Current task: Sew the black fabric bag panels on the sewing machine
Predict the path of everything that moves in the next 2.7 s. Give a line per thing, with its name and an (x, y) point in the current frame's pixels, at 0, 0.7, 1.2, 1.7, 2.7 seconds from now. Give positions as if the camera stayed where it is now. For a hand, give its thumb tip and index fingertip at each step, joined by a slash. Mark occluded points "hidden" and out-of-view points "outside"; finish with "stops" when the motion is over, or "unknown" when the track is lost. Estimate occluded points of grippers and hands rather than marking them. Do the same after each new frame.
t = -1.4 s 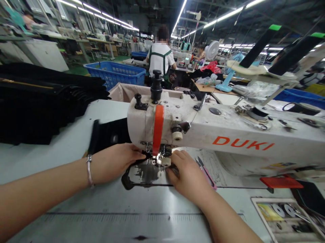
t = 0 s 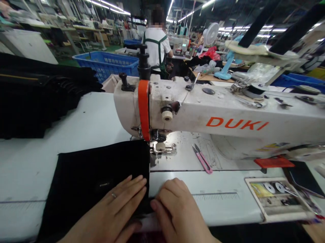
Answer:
black fabric bag panel with zipper and label: (99, 186) (115, 155) (115, 142) (114, 141) (116, 135)
left hand: (133, 218)/(147, 193) (140, 178)/(148, 166) (142, 160)/(148, 153) (142, 157)/(146, 156) (146, 147)/(148, 150)
right hand: (156, 204)/(158, 213) (150, 171)/(146, 172) (153, 161)/(149, 156) (155, 160)/(154, 161) (155, 153)/(152, 155)

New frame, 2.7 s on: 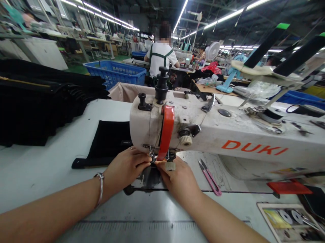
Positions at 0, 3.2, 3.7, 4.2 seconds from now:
black fabric bag panel with zipper and label: (35, 79) outside outside hidden
left hand: (150, 160)/(152, 162) (106, 205)/(110, 178) unknown
right hand: (160, 167)/(156, 169) (117, 236)/(117, 212) unknown

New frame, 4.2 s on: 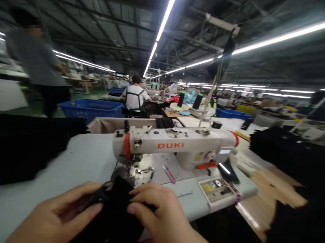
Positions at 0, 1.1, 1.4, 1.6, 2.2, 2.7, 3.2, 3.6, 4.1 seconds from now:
black fabric bag panel with zipper and label: (113, 217) (99, 225) (95, 226) (94, 229) outside (85, 205) (86, 201) stops
right hand: (124, 208)/(122, 207) (119, 204)/(121, 204) (117, 205)/(118, 209) (119, 202)/(123, 205) (94, 237)/(95, 231) (127, 187)/(125, 187) (128, 187)/(124, 190) (128, 187)/(125, 192) (130, 188)/(123, 190)

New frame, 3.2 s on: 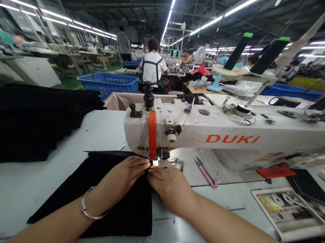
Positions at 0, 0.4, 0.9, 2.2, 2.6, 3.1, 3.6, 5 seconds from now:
black fabric bag panel with zipper and label: (104, 192) (104, 192) (105, 192) (105, 190) (105, 188) (107, 181) (109, 177) (114, 156)
left hand: (139, 171)/(152, 168) (140, 171)/(152, 167) (142, 174)/(152, 167) (120, 206)/(133, 187) (126, 219)/(153, 197) (129, 208)/(154, 189) (127, 205)/(148, 195) (140, 185)/(150, 186)
right hand: (151, 181)/(147, 183) (152, 182)/(148, 185) (154, 182)/(146, 182) (150, 224)/(152, 229) (150, 225)/(149, 231) (151, 213)/(150, 224) (149, 216)/(147, 222) (154, 197)/(150, 192)

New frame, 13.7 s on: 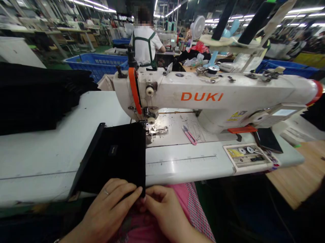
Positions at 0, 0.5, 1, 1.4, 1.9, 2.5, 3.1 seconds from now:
black fabric bag panel with zipper and label: (116, 161) (116, 158) (115, 146) (118, 134) (120, 122) (116, 111) (99, 152)
right hand: (139, 195)/(138, 203) (146, 197)/(143, 197) (143, 174)/(138, 177) (146, 162)/(141, 159) (147, 147)/(143, 144) (149, 138)/(144, 140) (157, 136)/(156, 136)

